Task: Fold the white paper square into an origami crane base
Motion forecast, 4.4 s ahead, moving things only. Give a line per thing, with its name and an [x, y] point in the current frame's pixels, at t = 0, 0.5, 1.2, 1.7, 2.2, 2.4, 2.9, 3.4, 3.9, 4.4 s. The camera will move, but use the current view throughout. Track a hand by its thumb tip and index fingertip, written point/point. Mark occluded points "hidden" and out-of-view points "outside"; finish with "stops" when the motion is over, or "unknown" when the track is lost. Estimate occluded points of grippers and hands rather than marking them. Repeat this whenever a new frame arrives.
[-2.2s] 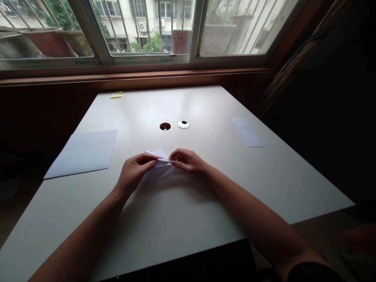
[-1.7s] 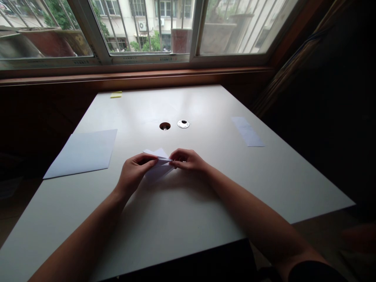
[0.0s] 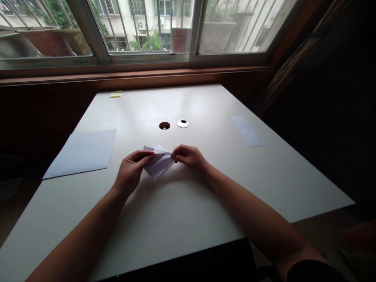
left hand: [154, 157]/[153, 154] [152, 155]/[150, 152] [155, 158]/[154, 155] [156, 159]/[154, 155] [159, 162]/[159, 158] [162, 165]/[161, 155] [160, 165]/[162, 158] [148, 155]/[149, 153] [142, 151]/[143, 151] [156, 160]/[157, 157]
right hand: [173, 158]/[174, 157] [174, 158]/[174, 154] [171, 162]/[169, 157] [171, 162]/[165, 160] [168, 168]/[162, 161] [168, 169]/[162, 162] [167, 170]/[160, 164] [169, 169]/[165, 167] [170, 168]/[165, 165] [167, 165]/[165, 163]

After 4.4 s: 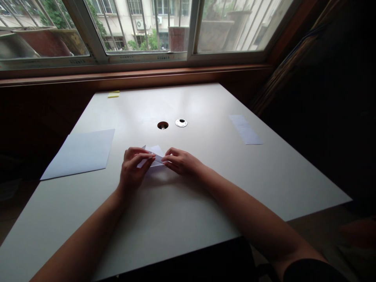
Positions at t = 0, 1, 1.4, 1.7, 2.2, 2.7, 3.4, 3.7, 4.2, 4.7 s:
folded white origami paper: [154, 157] [153, 161] [156, 161] [157, 161] [162, 163] [165, 162] [164, 162] [164, 161] [163, 160] [161, 159]
left hand: [153, 159]/[154, 156] [145, 156]/[147, 148] [151, 160]/[151, 150] [154, 164]/[155, 153] [160, 172]/[162, 156] [162, 175]/[164, 165] [161, 174]/[165, 162] [159, 170]/[163, 164] [156, 169]/[160, 168] [154, 163]/[155, 162]
right hand: [165, 165]/[163, 162] [169, 163]/[166, 162] [170, 162]/[168, 159] [171, 163]/[168, 156] [172, 161]/[163, 151] [171, 159]/[167, 155] [174, 176]/[166, 156] [173, 173]/[165, 155] [173, 174]/[165, 150] [171, 168]/[167, 145]

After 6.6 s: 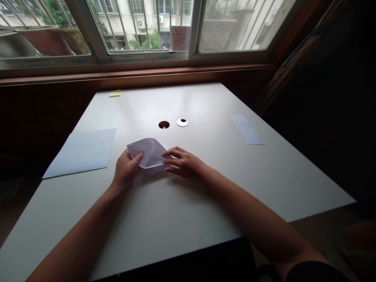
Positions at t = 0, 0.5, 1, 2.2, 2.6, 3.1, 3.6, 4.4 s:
folded white origami paper: [149, 157] [153, 156] [152, 159] [154, 161] [154, 161] [153, 160] [155, 160] [168, 165]
right hand: [167, 170]/[163, 165] [171, 160]/[171, 162] [169, 165]/[167, 163] [169, 168]/[165, 165] [169, 168]/[165, 164] [170, 167]/[166, 164] [168, 168]/[170, 165] [175, 159]/[170, 154]

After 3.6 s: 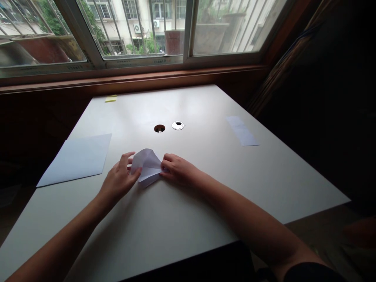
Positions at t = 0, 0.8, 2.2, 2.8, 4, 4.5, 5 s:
folded white origami paper: [147, 166] [160, 170] [157, 171] [158, 175] [160, 170] [163, 170] [166, 171]
left hand: [142, 167]/[135, 155] [156, 163]/[157, 156] [142, 165]/[148, 165] [149, 166]/[149, 168] [152, 163]/[157, 151] [150, 165]/[156, 160] [155, 172]/[156, 169]
right hand: [161, 174]/[163, 170] [168, 164]/[162, 159] [167, 162]/[165, 162] [166, 164]/[164, 165] [163, 160]/[169, 165] [165, 159]/[171, 164] [166, 154]/[164, 150]

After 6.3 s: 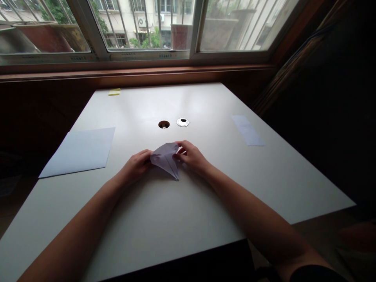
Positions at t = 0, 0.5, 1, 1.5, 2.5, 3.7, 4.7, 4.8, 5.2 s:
left hand: [155, 163]/[158, 159] [159, 162]/[158, 149] [160, 162]/[150, 142] [160, 161]/[158, 160] [160, 166]/[163, 155] [161, 163]/[162, 159] [165, 166]/[166, 164] [165, 166]/[166, 164] [165, 162]/[164, 156]
right hand: [177, 155]/[172, 147] [174, 157]/[172, 149] [171, 162]/[169, 146] [170, 160]/[175, 156] [175, 157]/[175, 154] [172, 165]/[171, 164] stops

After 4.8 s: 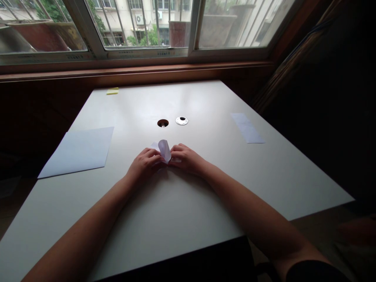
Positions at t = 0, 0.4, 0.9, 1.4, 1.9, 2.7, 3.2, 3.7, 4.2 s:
folded white origami paper: [164, 153] [164, 152] [167, 151] [170, 154] [170, 154] [170, 154] [171, 155] [176, 157] [177, 156]
left hand: [164, 164]/[164, 162] [163, 160]/[163, 154] [164, 162]/[166, 154] [163, 165]/[170, 164] [160, 159]/[164, 161] [159, 160]/[161, 161] [159, 161]/[163, 159] [164, 168]/[165, 168] [164, 170]/[165, 164]
right hand: [169, 164]/[168, 162] [168, 164]/[170, 161] [174, 160]/[170, 142] [184, 149]/[177, 151] [184, 153]/[183, 156] [180, 159]/[182, 161] [183, 161]/[186, 160] [186, 156]/[182, 146] [184, 154]/[183, 154]

